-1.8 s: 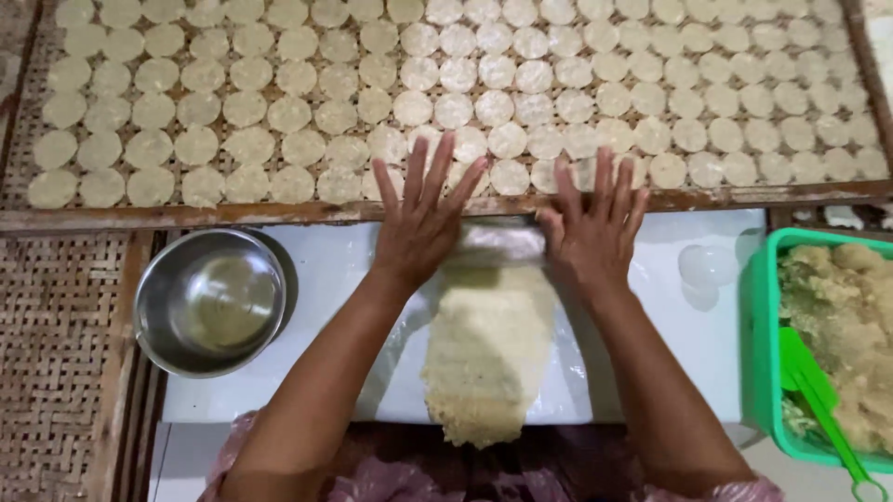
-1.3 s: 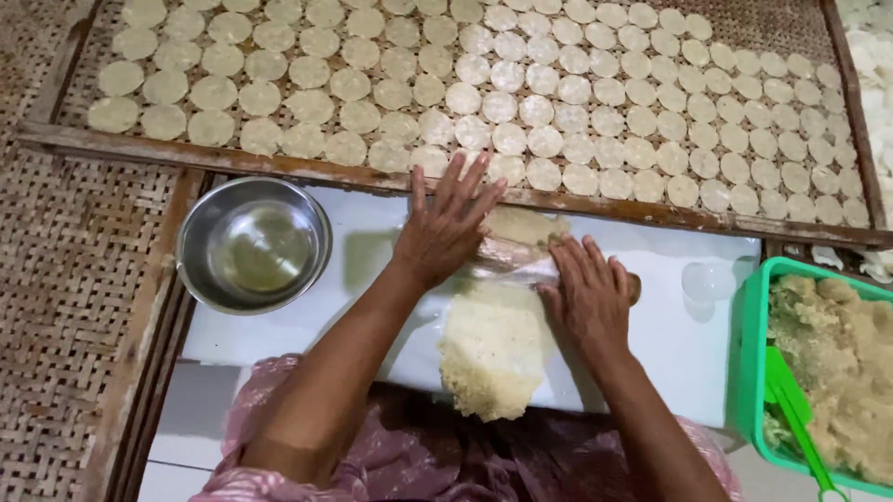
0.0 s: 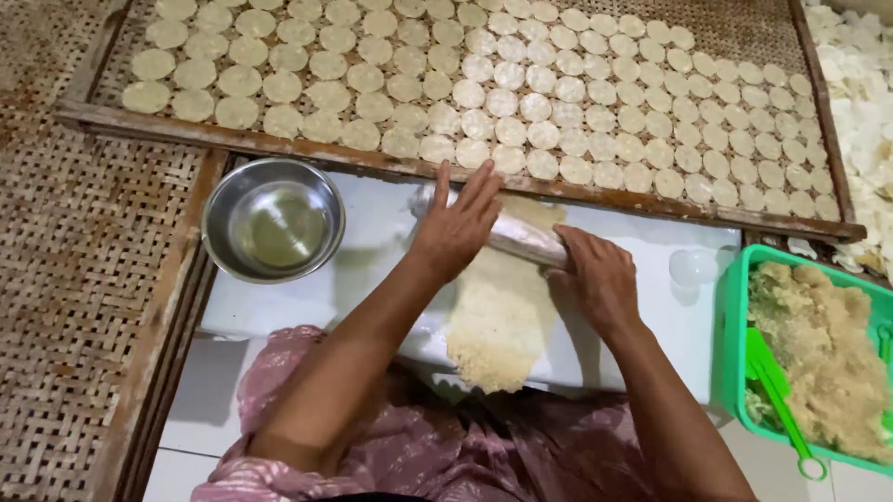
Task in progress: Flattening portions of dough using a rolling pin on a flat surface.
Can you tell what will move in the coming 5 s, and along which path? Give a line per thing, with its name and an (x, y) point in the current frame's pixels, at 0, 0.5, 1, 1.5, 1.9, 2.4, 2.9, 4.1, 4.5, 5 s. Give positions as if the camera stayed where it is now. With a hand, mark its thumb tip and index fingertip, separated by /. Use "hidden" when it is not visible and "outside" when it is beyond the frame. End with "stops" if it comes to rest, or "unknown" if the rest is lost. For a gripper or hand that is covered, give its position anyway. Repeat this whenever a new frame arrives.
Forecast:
plastic-wrapped wooden rolling pin: (511, 234) (511, 244) (501, 255) (486, 260) (485, 273) (483, 296) (486, 302) (519, 230) (518, 230) (524, 253)
left hand: (489, 222)/(491, 202) (517, 188)/(523, 142) (495, 221)/(493, 173) (478, 241)/(466, 200) (464, 271)/(458, 222) (448, 320)/(442, 263) (471, 293)/(464, 246) (483, 212)/(478, 166) (488, 214)/(490, 171) (504, 220)/(502, 178)
right hand: (551, 278)/(556, 229) (556, 225)/(563, 191) (548, 249)/(551, 211) (529, 278)/(548, 236) (498, 311)/(537, 257) (489, 366)/(525, 304) (514, 327)/(535, 278) (570, 211)/(581, 171) (559, 210)/(575, 170) (578, 218)/(584, 184)

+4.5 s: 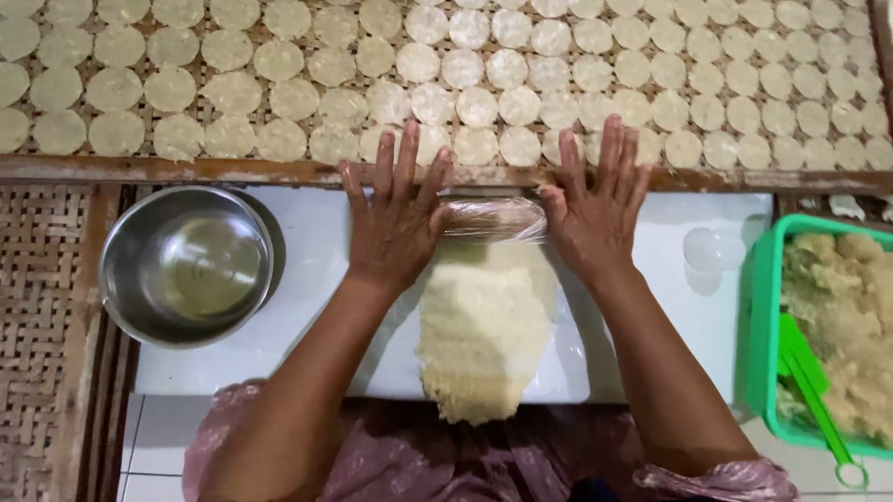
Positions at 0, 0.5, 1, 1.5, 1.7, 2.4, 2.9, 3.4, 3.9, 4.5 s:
plastic-wrapped wooden rolling pin: (493, 219) (500, 248) (485, 287) (464, 375) (467, 360) (485, 292) (484, 313) (474, 268) (480, 300) (482, 326)
left hand: (453, 201)/(449, 150) (473, 210)/(466, 155) (450, 303)/(451, 256) (426, 385)/(428, 328) (445, 378)/(435, 302) (455, 231)/(450, 172) (427, 346)/(429, 287) (455, 238)/(441, 180) (466, 302)/(430, 251) (456, 344)/(445, 291)
right hand: (542, 187)/(561, 134) (565, 204)/(573, 152) (534, 320)/(548, 258) (523, 416)/(535, 361) (511, 404)/(542, 345) (533, 240)/(537, 208) (536, 338)/(535, 285) (507, 213)/(508, 164) (532, 256)/(524, 215) (537, 318)/(548, 270)

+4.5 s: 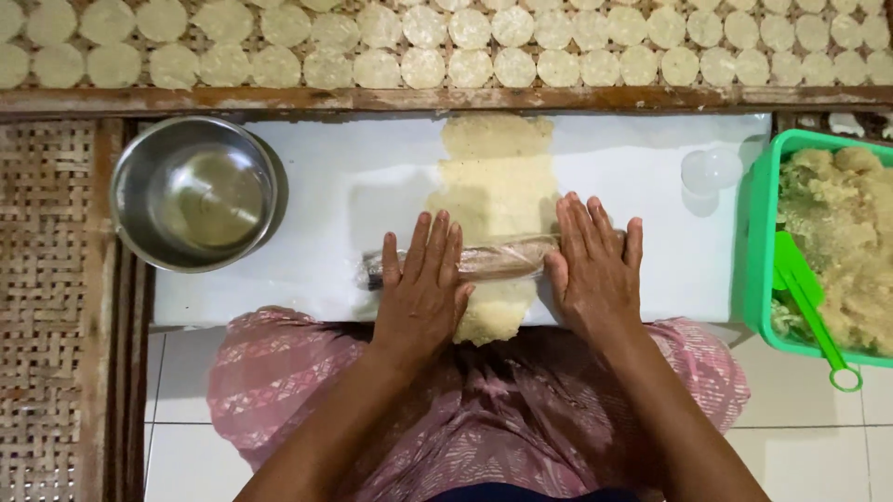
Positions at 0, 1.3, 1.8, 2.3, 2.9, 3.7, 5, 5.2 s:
plastic-wrapped wooden rolling pin: (494, 259) (489, 258) (489, 265) (479, 273) (508, 173) (497, 261) (504, 158) (498, 193)
left hand: (469, 279)/(456, 225) (481, 228)/(481, 177) (481, 241)/(473, 186) (426, 287)/(428, 235) (472, 93)/(459, 28) (437, 281)/(442, 238) (469, 139)/(468, 73) (464, 216)/(452, 155)
right hand: (549, 250)/(559, 201) (552, 283)/(551, 240) (548, 277)/(556, 232) (551, 293)/(545, 253) (564, 103)/(583, 52) (551, 286)/(548, 239) (546, 127)/(575, 60) (529, 218)/(563, 148)

